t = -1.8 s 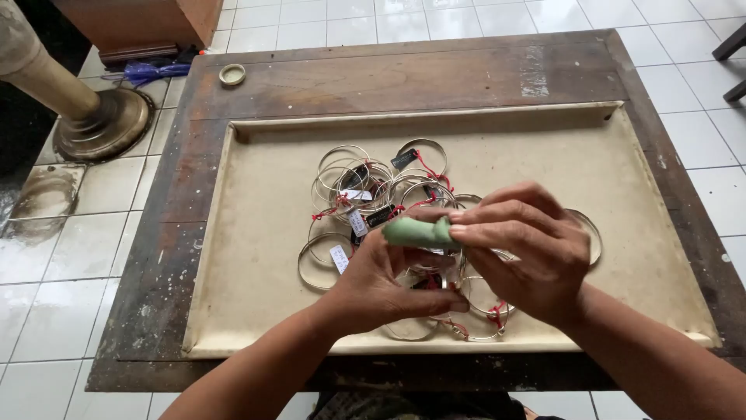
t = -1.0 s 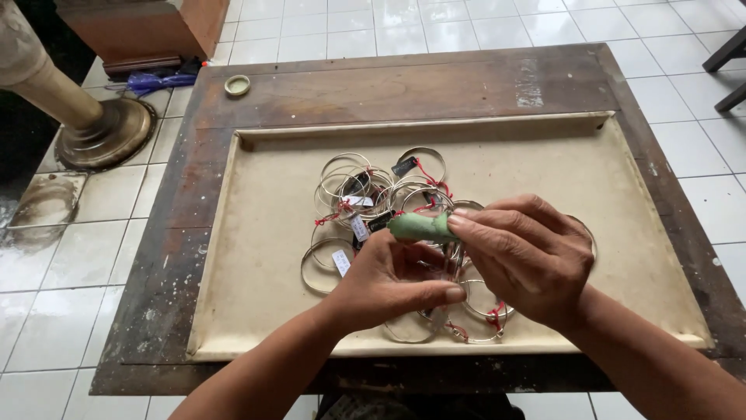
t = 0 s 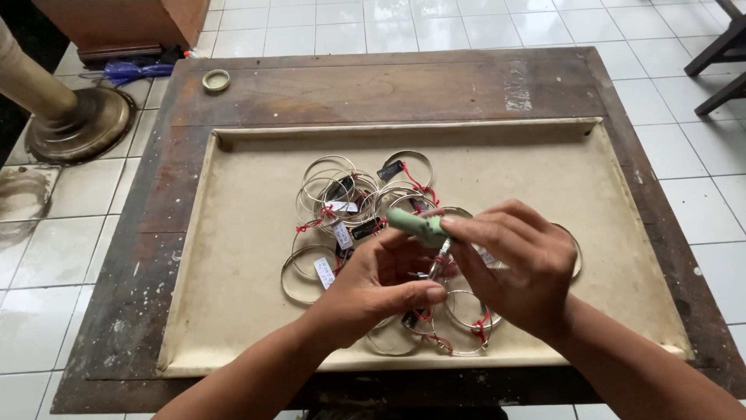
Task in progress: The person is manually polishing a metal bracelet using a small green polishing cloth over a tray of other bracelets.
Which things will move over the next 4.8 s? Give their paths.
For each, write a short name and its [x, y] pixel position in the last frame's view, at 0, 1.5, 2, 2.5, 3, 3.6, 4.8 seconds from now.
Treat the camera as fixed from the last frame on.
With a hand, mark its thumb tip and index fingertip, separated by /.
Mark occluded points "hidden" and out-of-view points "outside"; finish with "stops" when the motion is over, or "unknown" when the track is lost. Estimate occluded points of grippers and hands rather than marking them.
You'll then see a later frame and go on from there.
green polishing cloth: [420, 226] [402, 268] [418, 231] [415, 238] [412, 250] [400, 267] [404, 266]
silver bangle bracelet: [439, 259] [431, 286] [445, 262] [450, 268] [445, 280] [435, 309] [434, 292]
left hand: [441, 294]/[451, 233] [444, 294]/[424, 284] [449, 305]/[453, 259] [456, 317]/[447, 235] [458, 322]/[455, 271] [442, 292]/[458, 272] [439, 305]/[437, 204]
right hand: [447, 231]/[445, 225] [441, 295]/[431, 268] [446, 231]/[446, 225] [442, 228]/[441, 225] [447, 250]/[443, 241] [442, 289]/[435, 262] [446, 297]/[438, 272]

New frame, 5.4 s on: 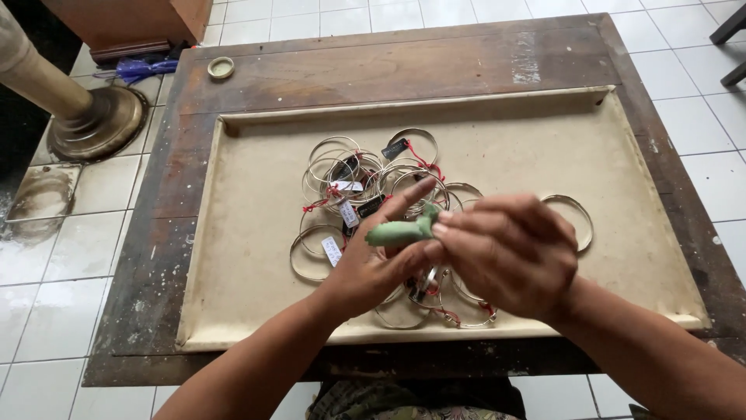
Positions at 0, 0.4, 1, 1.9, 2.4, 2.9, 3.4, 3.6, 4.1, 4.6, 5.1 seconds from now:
green polishing cloth: [406, 231] [412, 228] [408, 232] [418, 215] [412, 227] [415, 230] [422, 206] [415, 217] [418, 218] [410, 241] [410, 226]
silver bangle bracelet: [431, 271] [442, 256] [437, 263] [450, 251] [444, 261] [437, 279] [451, 249] [446, 254] [450, 252] [444, 273] [438, 260]
left hand: [435, 248]/[439, 190] [449, 280]/[442, 174] [449, 277]/[448, 188] [454, 299]/[426, 160] [451, 297]/[441, 174] [444, 270]/[445, 192] [455, 298]/[432, 168] [449, 278]/[451, 185] [456, 293]/[461, 216] [452, 311]/[443, 178] [449, 285]/[455, 190]
right hand: [432, 254]/[439, 232] [445, 228]/[446, 224] [445, 244]/[438, 233] [440, 216]/[448, 202] [444, 246]/[447, 229] [456, 261]/[447, 236] [450, 205]/[453, 204] [451, 226]/[447, 219] [444, 219]/[448, 211] [461, 267]/[444, 241] [456, 261]/[440, 228]

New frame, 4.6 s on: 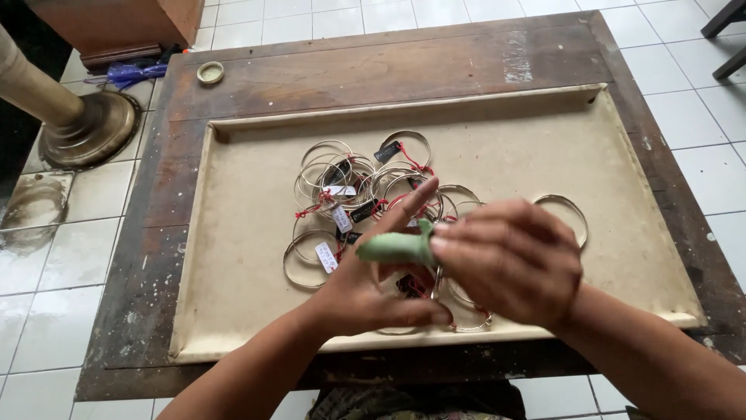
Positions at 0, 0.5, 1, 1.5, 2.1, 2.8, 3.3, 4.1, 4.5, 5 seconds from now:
green polishing cloth: [400, 246] [399, 231] [404, 213] [401, 233] [399, 237] [402, 232] [407, 208] [402, 242] [412, 211] [400, 236]
silver bangle bracelet: [436, 278] [430, 264] [434, 251] [433, 264] [426, 269] [425, 270] [432, 245] [429, 274] [446, 257] [430, 270]
left hand: [444, 316]/[433, 181] [441, 290]/[446, 193] [439, 288]/[430, 179] [441, 301]/[432, 179] [435, 279]/[426, 178] [433, 264]/[440, 192] [443, 279]/[425, 177] [434, 282]/[433, 182] [452, 306]/[419, 173] [443, 303]/[432, 180]
right hand: [452, 272]/[434, 246] [446, 267]/[430, 233] [431, 218]/[435, 210] [441, 250]/[437, 233] [436, 265]/[427, 243] [432, 262]/[430, 239] [436, 215]/[437, 208] [437, 276]/[434, 252] [443, 215]/[440, 212] [446, 268]/[432, 239]

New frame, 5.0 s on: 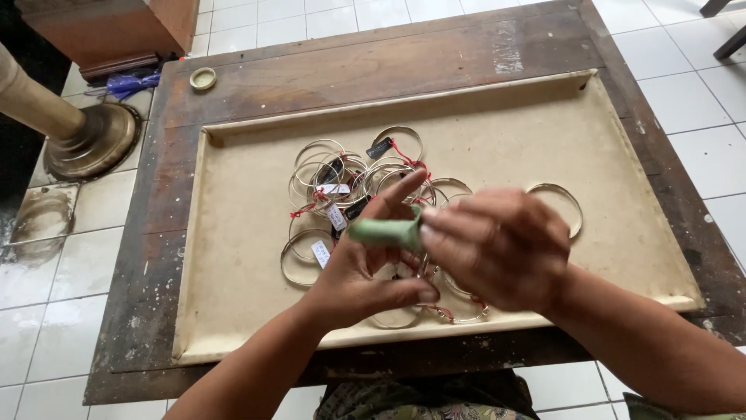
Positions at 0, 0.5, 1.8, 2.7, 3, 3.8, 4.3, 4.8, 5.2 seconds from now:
green polishing cloth: [389, 231] [389, 228] [383, 243] [393, 220] [399, 213] [405, 192] [386, 231] [400, 195] [397, 198]
silver bangle bracelet: [422, 264] [420, 259] [420, 269] [428, 260] [428, 249] [426, 230] [417, 259] [425, 233] [424, 233]
left hand: [435, 296]/[422, 173] [432, 291]/[418, 167] [428, 276]/[420, 173] [439, 302]/[429, 179] [445, 293]/[411, 166] [433, 278]/[421, 171] [423, 278]/[436, 186] [428, 267]/[424, 174] [434, 273]/[429, 178]
right hand: [435, 260]/[422, 232] [441, 256]/[421, 230] [428, 267]/[416, 245] [431, 249]/[428, 225] [429, 217]/[427, 211] [431, 191]/[439, 188] [429, 257]/[420, 231] [425, 198]/[433, 196] [423, 202]/[431, 201]

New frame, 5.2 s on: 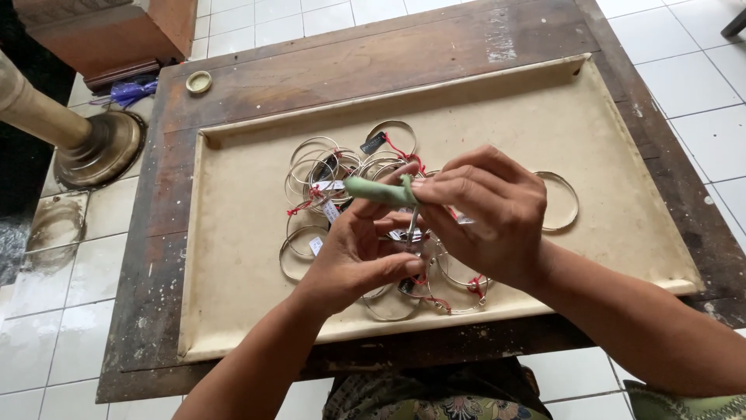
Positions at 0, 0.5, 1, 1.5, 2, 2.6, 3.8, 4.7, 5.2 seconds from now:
green polishing cloth: [382, 192] [375, 213] [386, 194] [372, 211] [386, 185] [381, 197] [375, 241] [373, 228] [384, 203]
silver bangle bracelet: [413, 226] [412, 253] [414, 229] [406, 242] [412, 216] [418, 231] [413, 265] [409, 261] [413, 233]
left hand: [422, 265]/[416, 172] [413, 256]/[417, 176] [421, 265]/[414, 178] [417, 263]/[421, 175] [414, 251]/[413, 173] [427, 271]/[406, 173] [411, 272]/[419, 180] [411, 250]/[409, 171] [434, 274]/[383, 151]
right hand: [409, 195]/[416, 194] [416, 246]/[406, 218] [412, 194]/[417, 189] [401, 227]/[405, 212] [411, 184]/[414, 179] [406, 192]/[409, 191] [430, 265]/[408, 242] [419, 246]/[408, 226] [407, 198]/[405, 196]

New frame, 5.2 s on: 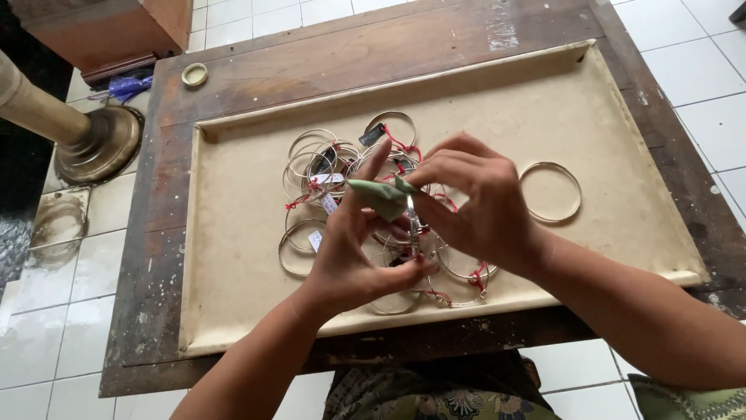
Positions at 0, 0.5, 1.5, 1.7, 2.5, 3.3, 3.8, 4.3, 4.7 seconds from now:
green polishing cloth: [382, 196] [371, 224] [374, 205] [384, 187] [379, 205] [381, 193] [363, 202] [378, 194] [389, 203]
silver bangle bracelet: [413, 226] [407, 255] [400, 231] [407, 220] [413, 234] [414, 221] [390, 215] [369, 193] [387, 185]
left hand: [434, 267]/[381, 143] [412, 249]/[416, 162] [397, 251]/[412, 153] [408, 255]/[404, 150] [416, 264]/[417, 180] [419, 258]/[403, 163] [391, 207]/[381, 155] [344, 187]/[364, 157] [346, 188]/[370, 192]
right hand: [406, 190]/[404, 189] [409, 239]/[402, 213] [406, 212]/[399, 195] [416, 192]/[418, 182] [405, 211]/[407, 196] [404, 199]/[408, 180] [401, 227]/[400, 212] [412, 218]/[399, 201] [423, 200]/[417, 196]

